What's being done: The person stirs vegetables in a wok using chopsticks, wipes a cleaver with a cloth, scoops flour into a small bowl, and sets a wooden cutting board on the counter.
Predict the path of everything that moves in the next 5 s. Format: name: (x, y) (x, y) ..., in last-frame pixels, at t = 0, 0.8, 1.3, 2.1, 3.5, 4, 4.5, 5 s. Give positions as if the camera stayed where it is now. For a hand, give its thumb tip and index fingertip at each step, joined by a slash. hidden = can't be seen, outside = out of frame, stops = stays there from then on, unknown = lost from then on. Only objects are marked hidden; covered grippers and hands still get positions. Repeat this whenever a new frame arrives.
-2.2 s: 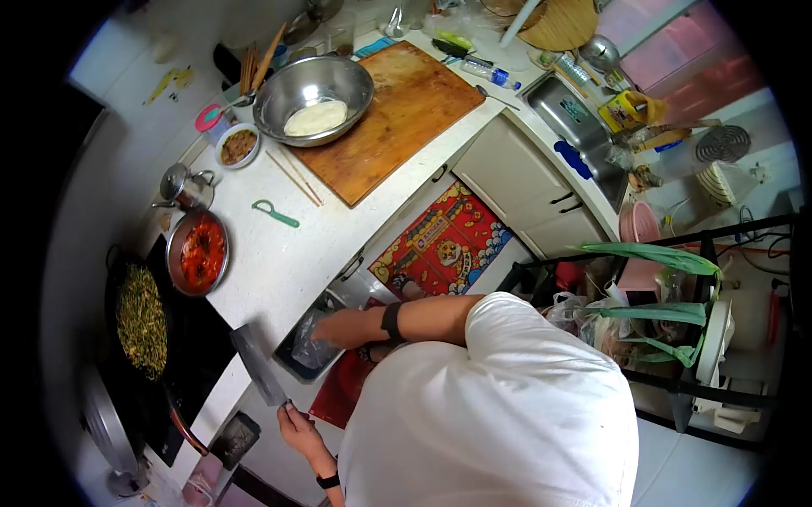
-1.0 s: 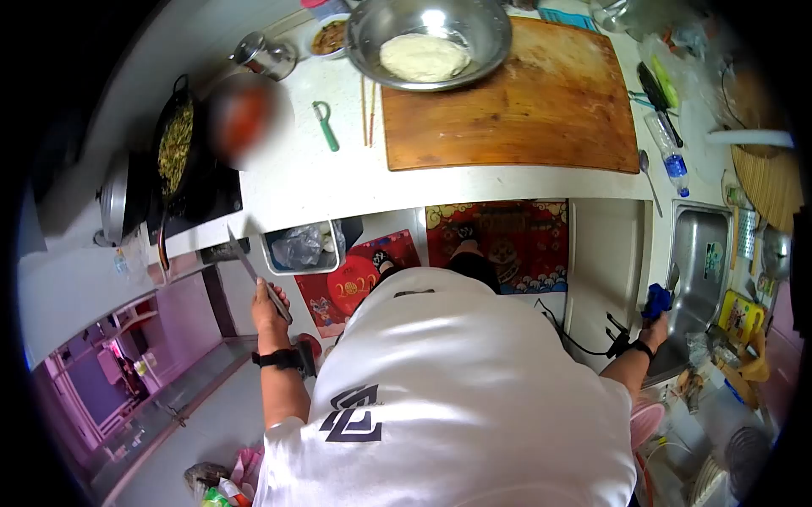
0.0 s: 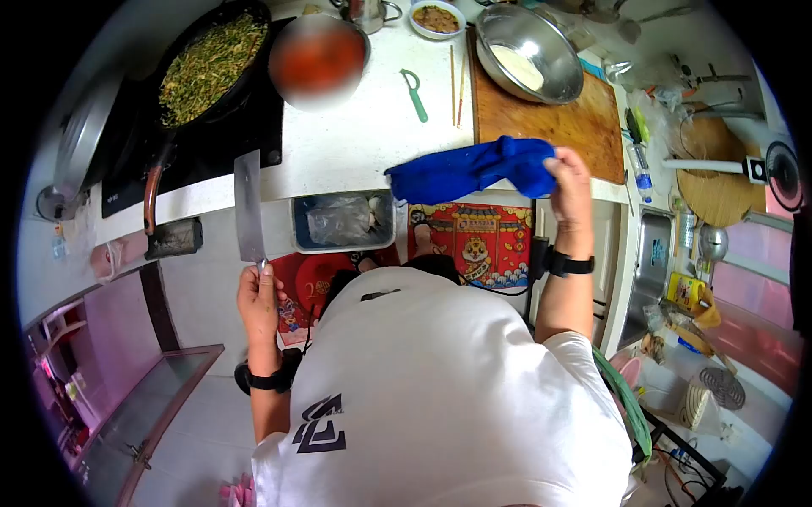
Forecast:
steel cleaver: (249, 209) (253, 227) (262, 237) (292, 222) (308, 183) (287, 193) (301, 197) (311, 189)
blue cloth: (476, 170) (326, 141) (292, 148) (294, 184) (293, 227) (356, 222) (383, 204) (330, 227)
left hand: (266, 265)/(270, 275) (278, 282)/(279, 291) (287, 291)/(283, 301) (303, 271)/(288, 271) (292, 257)/(282, 256) (287, 260)/(273, 258) (279, 254)/(299, 254) (308, 256)/(313, 252)
right hand: (548, 160)/(547, 152) (362, 169)/(340, 158) (318, 166)/(301, 170) (333, 180)/(312, 171) (310, 233)/(285, 225) (367, 214)/(351, 204) (373, 172)/(355, 150) (334, 219)/(312, 206)

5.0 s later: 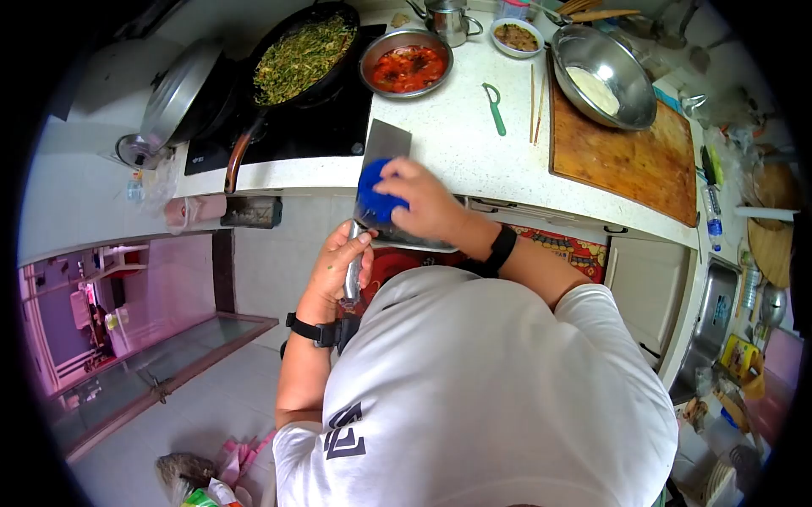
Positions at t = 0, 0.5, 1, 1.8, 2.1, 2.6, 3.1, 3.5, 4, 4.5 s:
steel cleaver: (382, 175) (363, 165) (339, 188) (298, 245) (299, 259) (320, 233) (339, 213) (350, 208) (359, 186) (343, 201)
blue cloth: (379, 191) (408, 184) (409, 178) (385, 187) (304, 171) (411, 176) (416, 121) (407, 171) (545, 184) (412, 192)
left hand: (368, 234)/(374, 233) (348, 222)/(355, 221) (331, 250)/(337, 245) (301, 312)/(310, 300) (307, 324)/(314, 311) (317, 298)/(327, 288) (333, 282)/(343, 273) (340, 277)/(351, 267) (341, 253)/(356, 243) (334, 269)/(346, 259)
right hand: (399, 206)/(380, 190) (427, 193)/(409, 173) (422, 184)/(408, 172) (395, 192)/(379, 183) (317, 180)/(303, 175) (430, 191)/(413, 183) (423, 124)/(416, 113) (420, 185)/(406, 178) (546, 200)/(547, 179) (427, 211)/(412, 197)

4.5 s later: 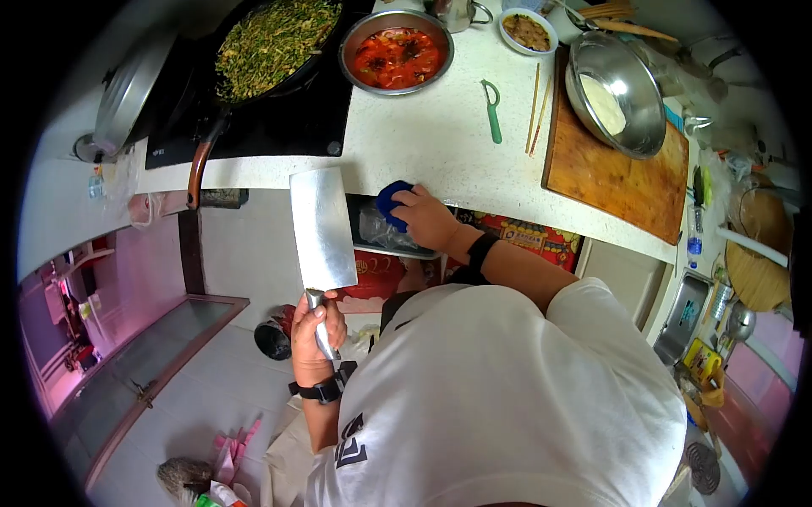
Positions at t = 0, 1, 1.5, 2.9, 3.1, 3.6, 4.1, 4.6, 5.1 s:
steel cleaver: (324, 231) (395, 208) (365, 180) (409, 176) (395, 179) (359, 180) (392, 180) (376, 181) (393, 160)
blue cloth: (396, 204) (388, 163) (442, 153) (453, 140) stops
left hand: (320, 309)/(331, 295) (390, 272)/(395, 260) (363, 270)/(379, 256) (417, 271)/(416, 262) (408, 273)/(407, 265) (378, 269)/(376, 264) (399, 267)/(381, 263) (386, 266)/(367, 259) (400, 224)/(385, 220)
right hand: (411, 225)/(396, 210) (418, 189)/(395, 174) (470, 182)/(451, 175) (426, 262)/(430, 257) (428, 265)/(433, 261) (426, 239)/(427, 235) (401, 232)/(409, 241) (420, 240)/(417, 237) (465, 226)/(456, 221)

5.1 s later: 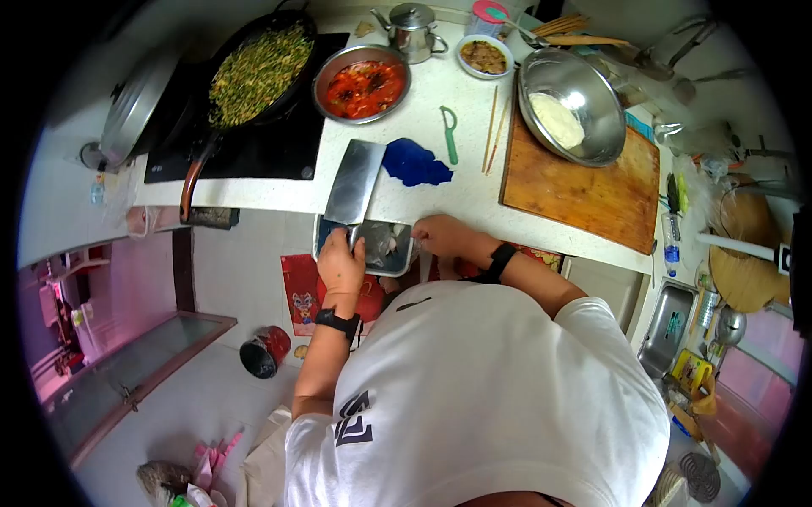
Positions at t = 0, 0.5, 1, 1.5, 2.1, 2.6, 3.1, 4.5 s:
steel cleaver: (355, 183) (356, 166) stops
white and red flour bag: hidden hidden hidden hidden (366, 454) (366, 454) (366, 464) (359, 473)
left hand: (360, 240)/(346, 235) (369, 217)/(352, 212) (375, 208)/(358, 203) (282, 241)/(328, 207) (355, 257)/(345, 239) (275, 358)/(275, 353) (346, 475)/(345, 475) (370, 477)/(372, 477)
right hand: (422, 242)/(415, 238) (451, 233)/(452, 231) (448, 230)/(462, 231) (424, 238)/(434, 236) (382, 256)/(372, 252) (356, 283)/(353, 281) (332, 312)/(331, 312) (317, 366)/(317, 364)

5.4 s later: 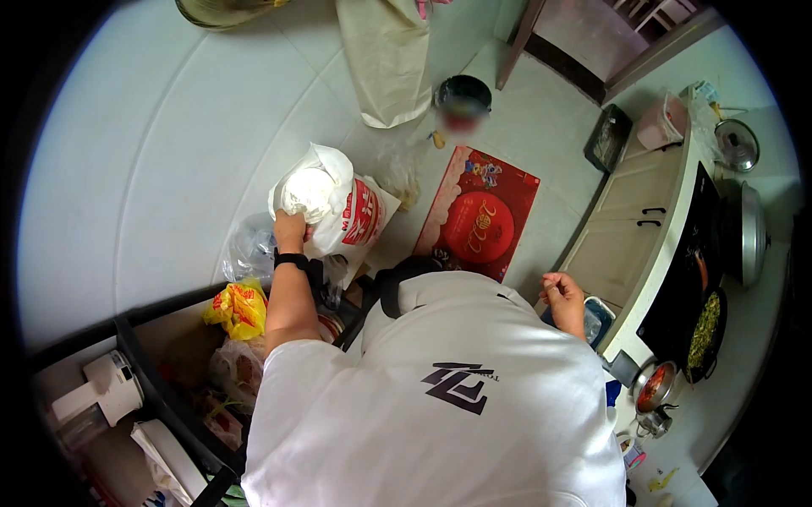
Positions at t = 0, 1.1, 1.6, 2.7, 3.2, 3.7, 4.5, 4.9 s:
small white flour bowl: (308, 196) (315, 171) (567, 234) (567, 443) (567, 440) (546, 463) outside outside
left hand: (298, 212)/(295, 213) (301, 199)/(297, 189) (549, 228)/(557, 218) (563, 441)/(570, 431) (566, 434)/(573, 426) (549, 459)/(555, 454) outside outside
right hand: (547, 281)/(544, 278) (550, 269)/(547, 267) (554, 344)/(556, 340) (508, 494)/(509, 491) (498, 498)/(498, 496) outside outside outside

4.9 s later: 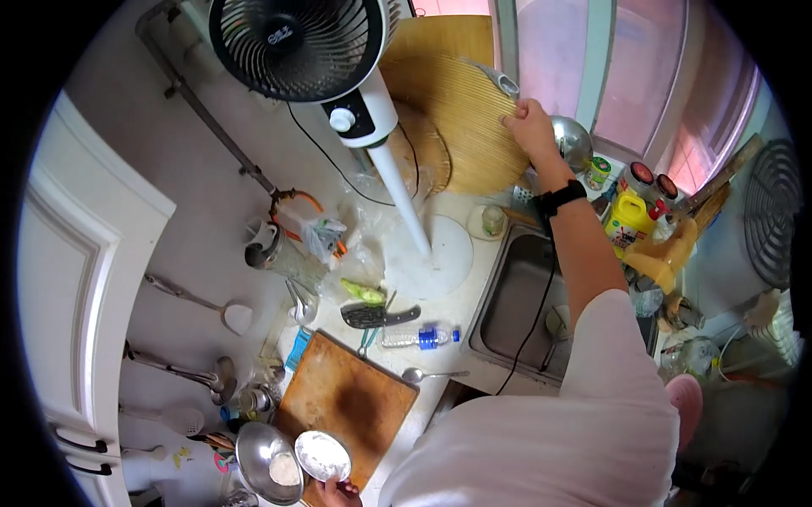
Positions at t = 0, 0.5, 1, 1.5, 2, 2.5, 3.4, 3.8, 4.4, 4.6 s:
small white flour bowl: (322, 456) (318, 434) (318, 433) (333, 405) (338, 405) (340, 398) (342, 381) (340, 387) (336, 393) (341, 394)
grey-white face mask: (500, 80) (485, 65) (464, 65) (465, 60) (446, 58) (454, 57) stops
light rectangular wooden cutting board: (444, 38) (444, 38) (444, 38) (444, 38) (444, 38) (444, 38) (450, 35) (467, 26) outside outside
left hand: (331, 472)/(325, 467) (334, 458)/(333, 462) (332, 459)/(330, 460) (345, 432)/(345, 434) (351, 429)/(351, 429) (351, 425)/(351, 422) (347, 409)/(355, 409) (341, 413)/(342, 408) (346, 419)/(336, 409) (347, 420)/(337, 408)
right hand: (501, 116)/(516, 105) (499, 71)/(504, 69) (470, 45)/(480, 47) (460, 46)/(466, 47) (444, 44)/(450, 32) (465, 43)/(477, 43) (477, 49)/(479, 48) (498, 28)/(500, 26) outside outside

